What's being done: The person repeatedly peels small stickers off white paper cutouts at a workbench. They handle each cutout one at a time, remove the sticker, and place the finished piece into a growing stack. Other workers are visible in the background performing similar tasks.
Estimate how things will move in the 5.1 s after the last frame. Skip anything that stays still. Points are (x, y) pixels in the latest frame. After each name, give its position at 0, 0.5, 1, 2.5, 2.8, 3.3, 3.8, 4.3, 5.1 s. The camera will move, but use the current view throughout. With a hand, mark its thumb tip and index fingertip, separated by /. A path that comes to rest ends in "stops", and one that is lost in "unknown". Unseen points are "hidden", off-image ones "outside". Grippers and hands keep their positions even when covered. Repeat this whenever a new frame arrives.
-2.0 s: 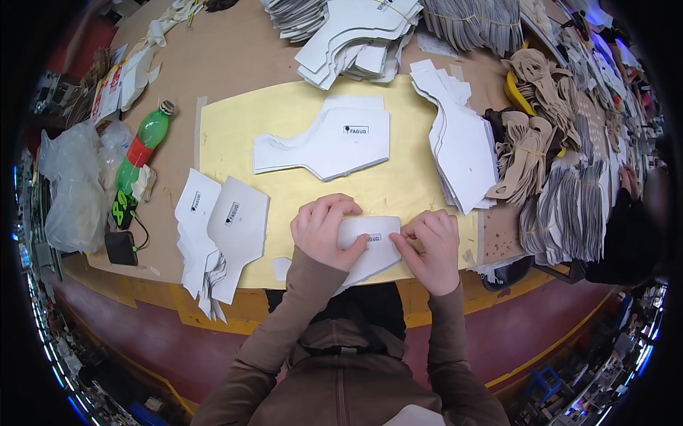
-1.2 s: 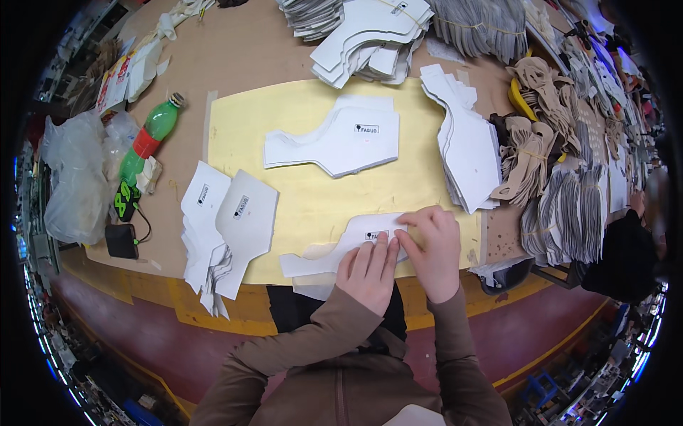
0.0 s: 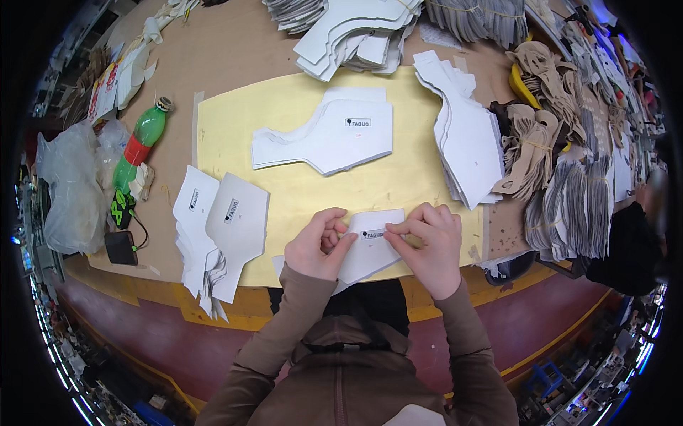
white cutout with logo label: (364, 248) (366, 249) (355, 244) (354, 241) (359, 245) (365, 241) (364, 245) (375, 259) (375, 256)
left hand: (352, 237)/(342, 215) (357, 240)/(363, 225) (375, 276)/(375, 242) (382, 274)/(384, 236) (358, 293)/(355, 252) (369, 268)/(369, 242) (359, 240)/(350, 216) (380, 250)/(384, 239) (387, 249)/(388, 236)
right hand: (390, 236)/(393, 233) (391, 239)/(391, 228) (392, 240)/(392, 227) (402, 229)/(403, 226) (398, 252)/(398, 229) (389, 252)/(386, 221) (399, 235)/(411, 205) (399, 250)/(405, 245) (403, 246)/(406, 239)

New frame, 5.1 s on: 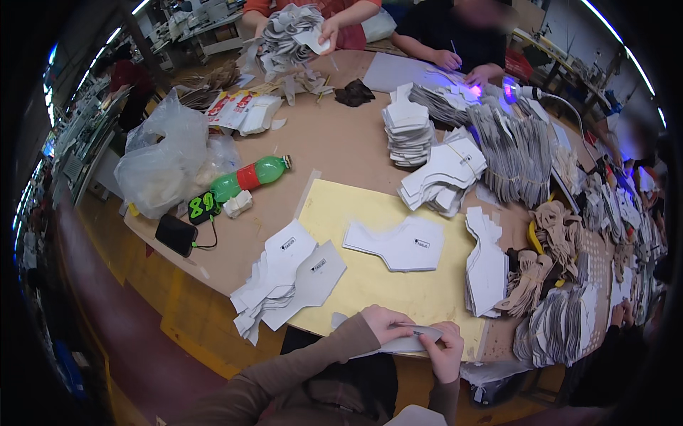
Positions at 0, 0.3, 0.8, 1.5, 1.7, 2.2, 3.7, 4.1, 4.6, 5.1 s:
white cutout with logo label: (397, 339) (407, 340) (426, 332) (395, 294) (398, 297) (396, 297) (408, 317) (415, 317) (383, 297) (388, 291)
translucent backing sheet: hidden hidden hidden (419, 317) (414, 324) (412, 334) (420, 339) (422, 341) (407, 334) (393, 321)
left hand: (410, 333)/(412, 326) (415, 333)/(414, 328) (428, 332)/(436, 302) (403, 311)/(411, 293) (400, 308)/(411, 291) (400, 313)/(411, 295) (413, 327)/(422, 307) (419, 326)/(427, 306) (386, 313)/(356, 283) (392, 328)/(385, 289)
right hand: (419, 337)/(423, 334) (421, 334)/(423, 330) (447, 325)/(448, 323) (414, 337)/(432, 312) (411, 335)/(432, 308) (430, 330)/(435, 328) (442, 328)/(440, 327) (443, 327)/(441, 328) (431, 318)/(428, 320) (419, 328)/(408, 323)

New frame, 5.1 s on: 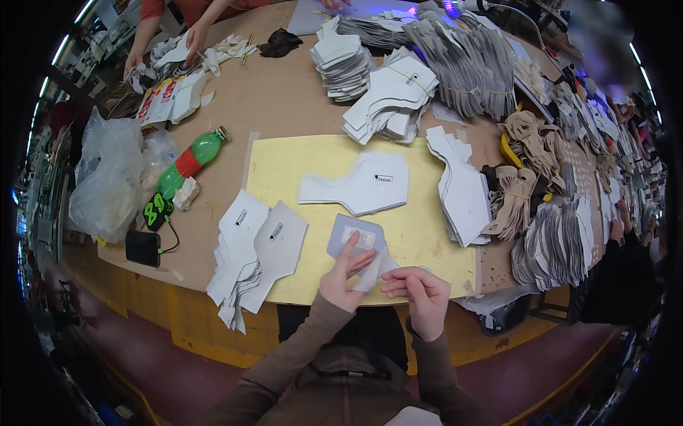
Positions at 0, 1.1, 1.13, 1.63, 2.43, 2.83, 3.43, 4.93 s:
white cutout with logo label: (357, 241) (386, 270) (386, 270) (394, 261) stops
translucent backing sheet: (375, 271) (378, 271) (378, 271) (379, 270) (388, 265) (377, 267) (375, 269) (359, 269)
left hand: (376, 279)/(358, 237) (363, 283)/(362, 258) (363, 285)/(364, 262) (381, 289)/(384, 265) (393, 290)/(380, 238) (374, 279)/(362, 237) (365, 283)/(362, 256) (349, 283)/(347, 253)
right hand: (404, 274)/(391, 270) (410, 292)/(412, 278) (407, 294)/(409, 279) (395, 297)/(403, 280) (396, 289)/(406, 283) (398, 293)/(405, 286) (378, 301)/(393, 267) (347, 300)/(365, 251)

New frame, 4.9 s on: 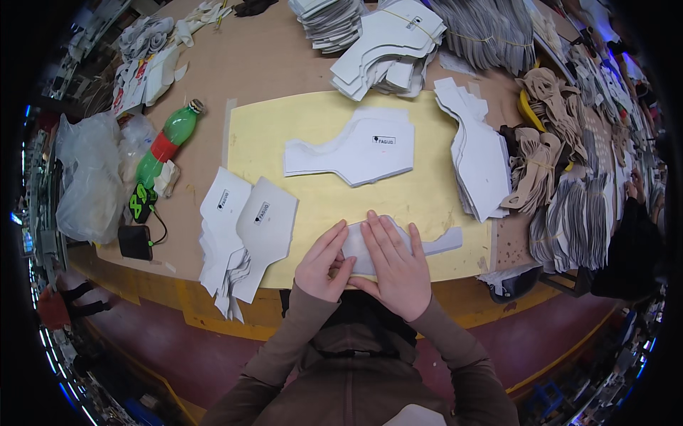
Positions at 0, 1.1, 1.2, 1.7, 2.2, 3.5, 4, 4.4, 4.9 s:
white cutout with logo label: (368, 245) (368, 245) (368, 245) (389, 246) (383, 255) (353, 148) stops
translucent backing sheet: (361, 245) (359, 247) (361, 246) (386, 245) (374, 253) hidden hidden hidden hidden
left hand: (351, 260)/(346, 228) (344, 262)/(338, 235) (342, 261)/(331, 232) (405, 262)/(389, 215) (388, 290)/(398, 251) (359, 238)/(367, 223) (343, 192)/(340, 165) (363, 217)/(366, 207) (373, 236)/(371, 230)
right hand: (349, 280)/(367, 224) (353, 280)/(366, 226) (363, 274)/(378, 223) (420, 243)/(424, 213) (457, 250)/(464, 228) (437, 245)/(442, 231) (423, 242)/(423, 235) (402, 239)/(400, 230) (372, 224)/(368, 213)

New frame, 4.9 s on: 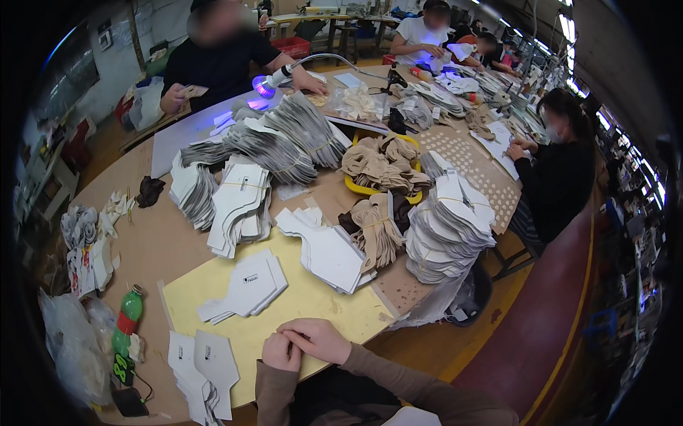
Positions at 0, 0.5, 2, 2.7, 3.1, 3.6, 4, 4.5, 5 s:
white cutout with logo label: (215, 363) (215, 363) (259, 321) (260, 323) (253, 331) (241, 329) (254, 330) (273, 343) (282, 353)
left hand: (298, 342)/(294, 339) (311, 342)/(308, 335) (288, 353)/(282, 337) (285, 355)/(284, 352) (293, 357)/(289, 352) (297, 359)/(290, 356) (307, 354)/(301, 350) (298, 367)/(297, 367) (290, 382)/(290, 385)
right hand: (286, 334)/(281, 328) (302, 325)/(298, 323) (306, 337)/(281, 320) (296, 355)/(280, 343) (299, 357)/(289, 345) (303, 353)/(296, 348) (314, 348)/(306, 342) (308, 352)/(303, 342) (318, 337)/(314, 345)

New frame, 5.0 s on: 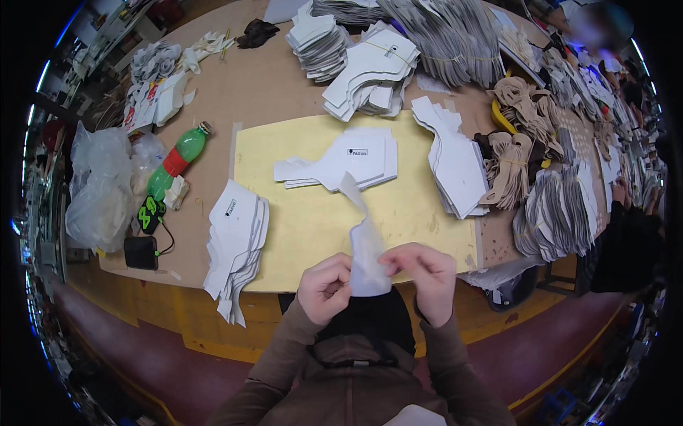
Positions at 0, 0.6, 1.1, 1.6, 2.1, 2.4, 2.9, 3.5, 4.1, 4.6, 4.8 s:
white cutout with logo label: (365, 253) (371, 266) (376, 274) (370, 288) (341, 290) (331, 298) (322, 281) (364, 255) (341, 258) (334, 268) (333, 268)
translucent backing sheet: (371, 260) (377, 268) (381, 284) (395, 281) (396, 294) (409, 287) (411, 241) hidden hidden hidden hidden
left hand: (346, 287)/(343, 291) (349, 287)/(346, 290) (371, 297)/(369, 287) (348, 297)/(359, 283) (293, 291)/(326, 273) (296, 280)/(324, 261) (291, 298)/(310, 279) (354, 252)/(362, 241) (350, 273)/(346, 275) (346, 274)/(344, 275) (344, 275)/(345, 277)
right hand: (407, 251)/(396, 256) (377, 279)/(382, 273) (382, 287)/(384, 279) (411, 273)/(410, 270) (416, 268)/(414, 267) (438, 246)/(432, 245) (446, 227)/(443, 228) (395, 255)/(397, 244) (364, 275)/(358, 260) (357, 267)/(353, 260) (358, 268)/(354, 263)

